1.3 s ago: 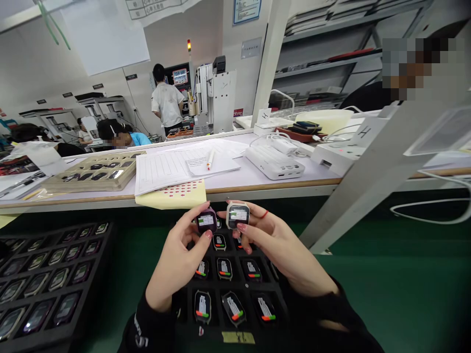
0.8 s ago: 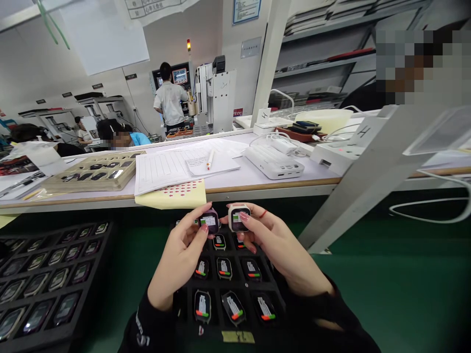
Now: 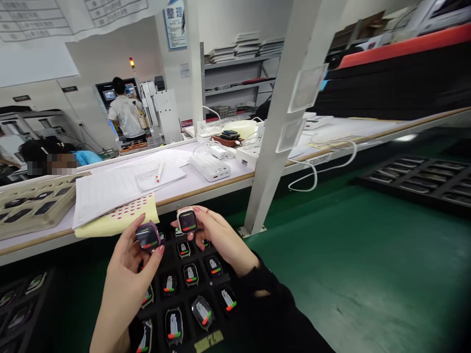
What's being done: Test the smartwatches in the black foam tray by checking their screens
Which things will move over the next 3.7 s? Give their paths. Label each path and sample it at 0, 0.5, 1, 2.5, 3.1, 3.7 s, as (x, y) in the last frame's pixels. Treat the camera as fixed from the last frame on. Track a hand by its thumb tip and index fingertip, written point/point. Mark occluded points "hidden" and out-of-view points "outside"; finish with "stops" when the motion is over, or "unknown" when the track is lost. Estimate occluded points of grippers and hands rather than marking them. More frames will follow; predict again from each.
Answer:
left hand: (162, 245)/(144, 217) (159, 242)/(147, 222) (158, 243)/(148, 221) (149, 240)/(148, 223) (158, 244)/(153, 222) (155, 241)/(151, 222)
right hand: (191, 207)/(179, 214) (192, 209)/(181, 213) (189, 213)/(178, 212) (181, 226)/(176, 214) (182, 227)/(176, 212) (179, 231)/(174, 213)

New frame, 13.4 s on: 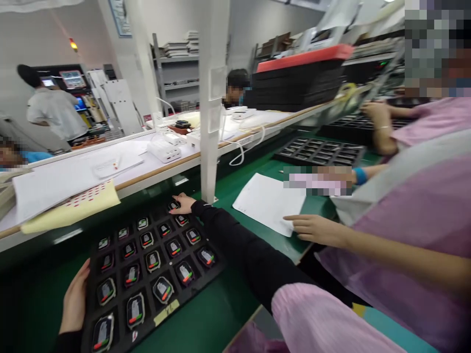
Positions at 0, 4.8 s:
cream smartwatch: (174, 204) (180, 212)
right hand: (171, 203)/(172, 199) (199, 208)/(198, 211)

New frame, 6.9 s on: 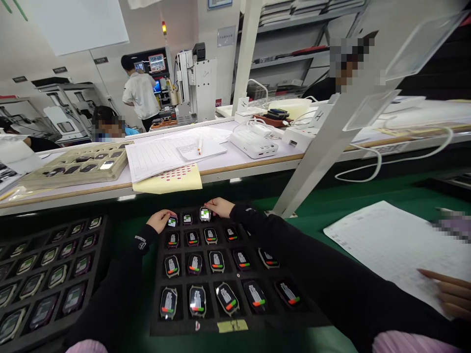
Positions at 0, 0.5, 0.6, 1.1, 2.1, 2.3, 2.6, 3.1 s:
purple smartwatch: (172, 221) (174, 216) (180, 218) (197, 200) (220, 205) (221, 206) (220, 207) (215, 206)
cream smartwatch: (205, 214) (221, 226) (223, 222) (252, 201) (241, 202) (243, 202) stops
left hand: (175, 212)/(175, 215) (173, 204)/(178, 207) (186, 215)/(184, 207) (216, 208)/(192, 174) (220, 209)/(219, 187) (221, 207)/(220, 189) (219, 204)/(217, 192) (218, 203)/(215, 192)
right hand: (201, 205)/(201, 206) (222, 209)/(212, 219) (225, 207)/(213, 214) (256, 192)/(239, 190) (241, 197)/(228, 194) (238, 196)/(228, 194) (243, 192)/(230, 193) (244, 197)/(230, 189)

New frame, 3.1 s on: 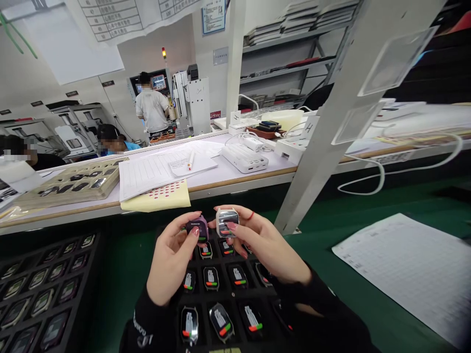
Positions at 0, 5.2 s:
purple smartwatch: (197, 229) (180, 220)
cream smartwatch: (227, 223) (255, 215)
left hand: (198, 228)/(199, 214) (189, 233)/(172, 201)
right hand: (225, 221)/(214, 210) (252, 222)/(230, 194)

